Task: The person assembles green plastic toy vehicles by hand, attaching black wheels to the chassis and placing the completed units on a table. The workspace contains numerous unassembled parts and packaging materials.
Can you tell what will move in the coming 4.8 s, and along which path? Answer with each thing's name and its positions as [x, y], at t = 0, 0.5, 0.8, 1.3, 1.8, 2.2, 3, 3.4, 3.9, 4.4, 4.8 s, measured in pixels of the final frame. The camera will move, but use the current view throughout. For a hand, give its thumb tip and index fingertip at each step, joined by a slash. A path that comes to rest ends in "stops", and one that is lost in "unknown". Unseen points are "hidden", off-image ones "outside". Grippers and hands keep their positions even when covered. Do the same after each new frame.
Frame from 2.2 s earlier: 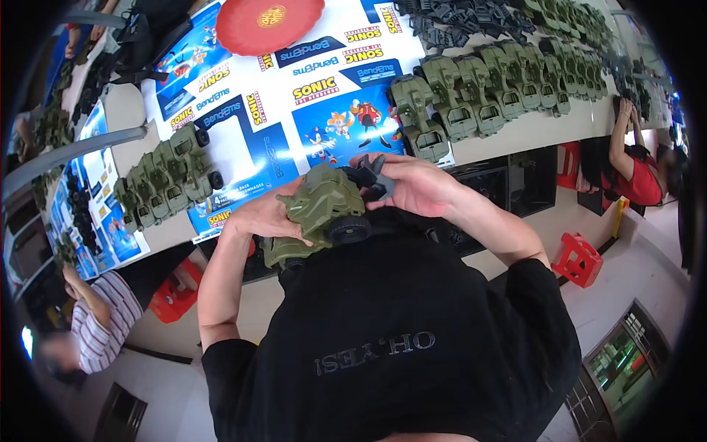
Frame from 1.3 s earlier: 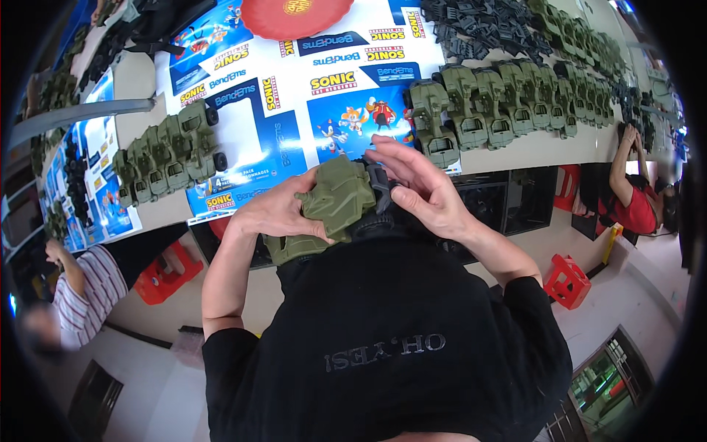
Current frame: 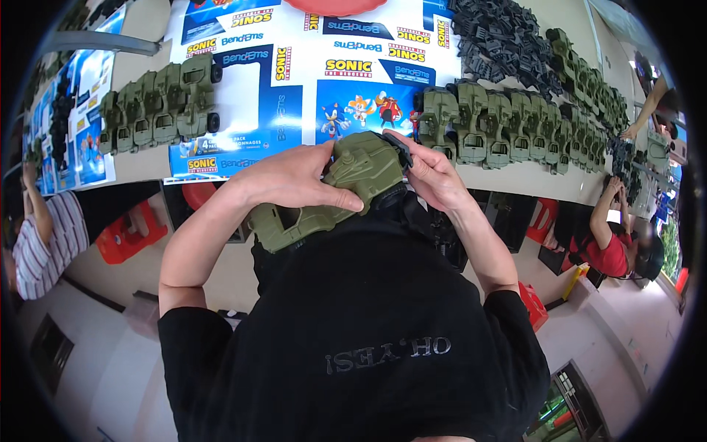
green toy vehicle: [337, 188] [337, 187] [338, 185] [338, 180] [339, 181] [339, 178] [340, 180] [339, 184] [338, 188] [360, 216] [357, 240]
black plastic bumper: [398, 149] [399, 146] [401, 142] [399, 135] [403, 137] [401, 131] [400, 132] [400, 131] [404, 149] [414, 209] [396, 204]
left hand: [362, 211]/[348, 159] [362, 207]/[348, 160] [369, 199]/[348, 159] [367, 194]/[338, 153] stops
right hand: [415, 157]/[385, 135] [415, 154]/[385, 130] [415, 151]/[387, 127] [415, 146]/[387, 122] [411, 152]/[389, 125] [411, 153]/[395, 113] [409, 157]/[394, 116] [408, 157]/[393, 116] [416, 148]/[402, 156] [415, 155]/[369, 160] [372, 242]/[346, 177]

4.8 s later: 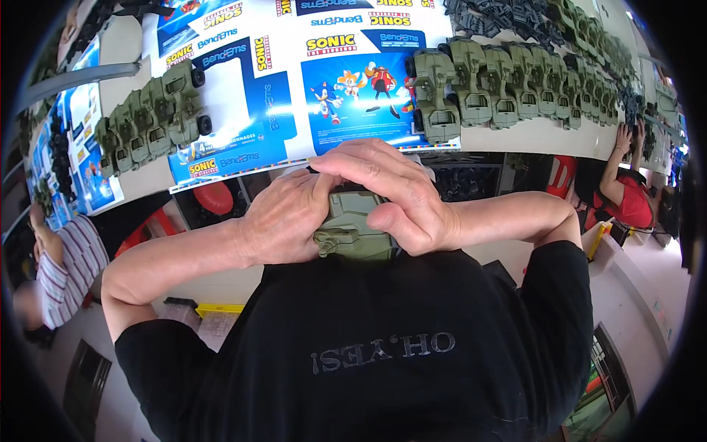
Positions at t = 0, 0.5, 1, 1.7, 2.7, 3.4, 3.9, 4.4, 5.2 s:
green toy vehicle: [353, 227] [331, 189] [296, 111] [320, 81] [586, 31] [605, 91] [600, 62] [593, 46] [547, 11]
black plastic bumper: [391, 182] [371, 177] [325, 117] [336, 37] hidden hidden hidden hidden hidden
left hand: [335, 232]/[339, 178] [318, 222]/[340, 130] [296, 112]/[291, 50] [344, 90]/[315, 55] [405, 55]/[393, 45] [538, 49]/[545, 45] [515, 34]/[511, 22] [508, 3]/outside [520, 3]/outside
right hand: [361, 231]/[325, 164] [404, 95]/[329, 89] [353, 134]/[337, 67] [373, 77]/[388, 46] [571, 48]/[588, 50] [594, 105]/[605, 107] [591, 79]/[601, 79] [585, 65]/[595, 64] [553, 15]/[567, 17]

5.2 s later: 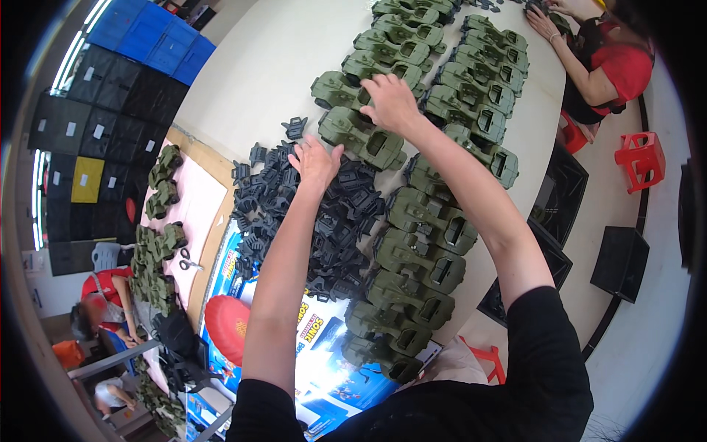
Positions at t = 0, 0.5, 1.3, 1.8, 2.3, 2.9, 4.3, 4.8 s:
green toy vehicle: [278, 418] [278, 418] [278, 418] [287, 406] [313, 398] [317, 420] [327, 432] [322, 439]
black plastic bumper: hidden hidden hidden hidden hidden [332, 374] hidden [336, 394]
left hand: [342, 148]/[316, 133] [336, 133]/[317, 124] [309, 400]/[299, 397] [304, 406]/[279, 411] [323, 402]/[306, 397] [336, 428]/[303, 409] [360, 441]/[307, 414] outside/[306, 430]
right hand: [361, 111]/[365, 86] [394, 112]/[380, 96] [299, 319]/[294, 305] [315, 307]/[313, 294] [273, 252]/[275, 238] [338, 362]/[329, 361] outside/[311, 417] [337, 391]/[322, 371]

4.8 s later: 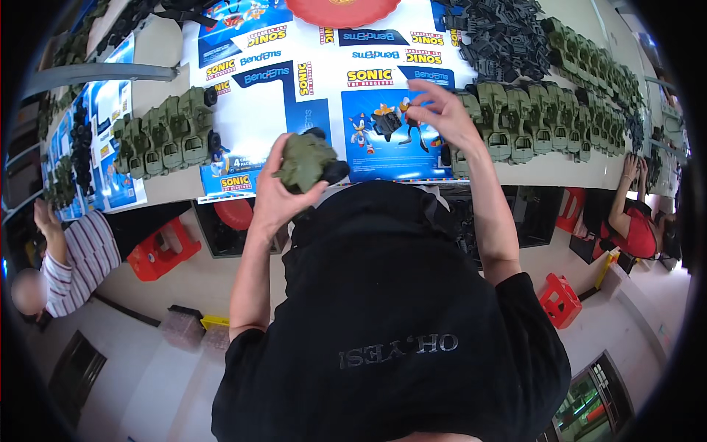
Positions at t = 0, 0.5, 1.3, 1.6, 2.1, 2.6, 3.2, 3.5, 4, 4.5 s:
green toy vehicle: [307, 162] [307, 163] [377, 162] [364, 181] [375, 187] [381, 189] [388, 188] [393, 189] [387, 199] [391, 202]
black plastic bumper: [386, 123] [386, 121] [399, 144] [412, 149] [417, 167] [421, 168] [430, 175] [431, 176] [430, 178] [427, 186]
left hand: [324, 185]/[292, 136] [326, 194]/[292, 131] [388, 200]/[360, 120] [396, 203]/[371, 145] [402, 214]/[374, 153] [408, 224]/[362, 147] [417, 222]/[364, 154] [417, 227]/[371, 154] [410, 236]/[370, 164] [411, 236]/[370, 167]
right hand: [409, 116]/[407, 88] [386, 139]/[391, 108] [406, 162]/[402, 123] [425, 133]/[396, 125] [422, 104]/[378, 148] [439, 119]/[377, 153] [443, 113]/[377, 135] [442, 110]/[371, 129] [439, 120]/[373, 141] [440, 128]/[371, 143]

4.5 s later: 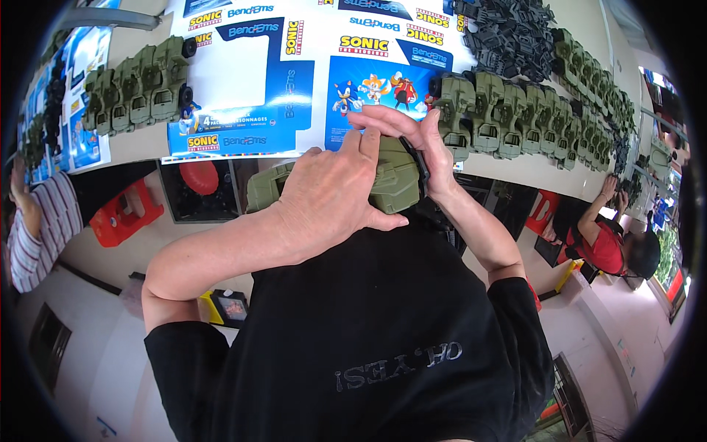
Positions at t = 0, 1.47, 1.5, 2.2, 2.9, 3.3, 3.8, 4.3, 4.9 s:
green toy vehicle: [381, 178] [354, 196] [355, 197] [366, 218] [328, 146] [320, 172] [333, 135] [323, 135] [343, 150]
black plastic bumper: [418, 166] [403, 197] [404, 198] [396, 155] [386, 106] [388, 91] [391, 72] [369, 52] [378, 64]
left hand: [393, 218]/[357, 137] [348, 234]/[326, 182] [350, 231]/[324, 188] [339, 244]/[342, 178] [313, 123]/[357, 142] [325, 147]/[345, 169] [328, 93]/[378, 125] [253, 80]/[381, 103] [278, 100]/[369, 122]
right hand: [443, 106]/[360, 112] [398, 136]/[365, 145] [400, 135]/[364, 143] [380, 201]/[357, 182] [405, 40]/[351, 84] [385, 75]/[334, 118] [438, 19]/[358, 43] [440, 44]/[370, 33] [372, 125]/[392, 61]

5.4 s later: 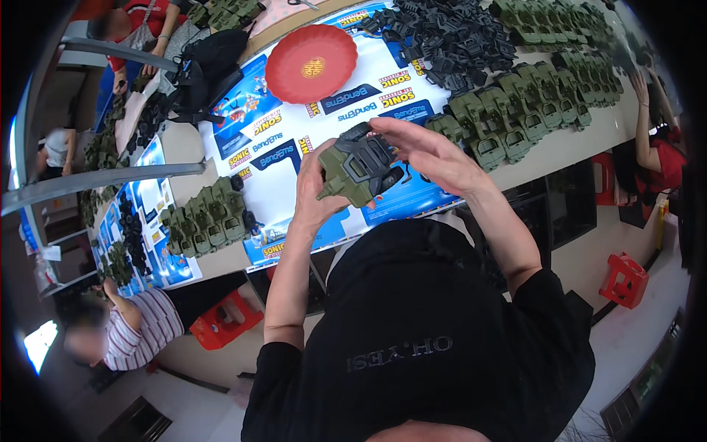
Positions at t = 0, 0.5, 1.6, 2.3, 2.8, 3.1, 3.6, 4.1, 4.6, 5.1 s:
green toy vehicle: [353, 171] [372, 165] [503, 98] [590, 82] [609, 130] [593, 54] [548, 16] [512, 8] [622, 112] [599, 120]
black plastic bumper: [368, 158] [398, 151] hidden hidden hidden hidden hidden hidden hidden hidden
left hand: [372, 201]/[342, 147] [368, 195]/[347, 140] [489, 126]/[467, 105] [419, 151]/[421, 151] [431, 164]/[428, 163] [434, 174]/[430, 170] [428, 190]/[420, 184] [438, 189]/[429, 182] [416, 199]/[409, 193] [424, 194]/[410, 187]
right hand: [406, 166]/[378, 120] [402, 137]/[380, 139] [501, 143]/[535, 109] [585, 110]/[607, 103] [599, 136]/[614, 152] [586, 68]/[606, 75] [544, 32]/[565, 29] [518, 26]/[530, 22] [613, 121]/[625, 131] [587, 122]/[589, 143]

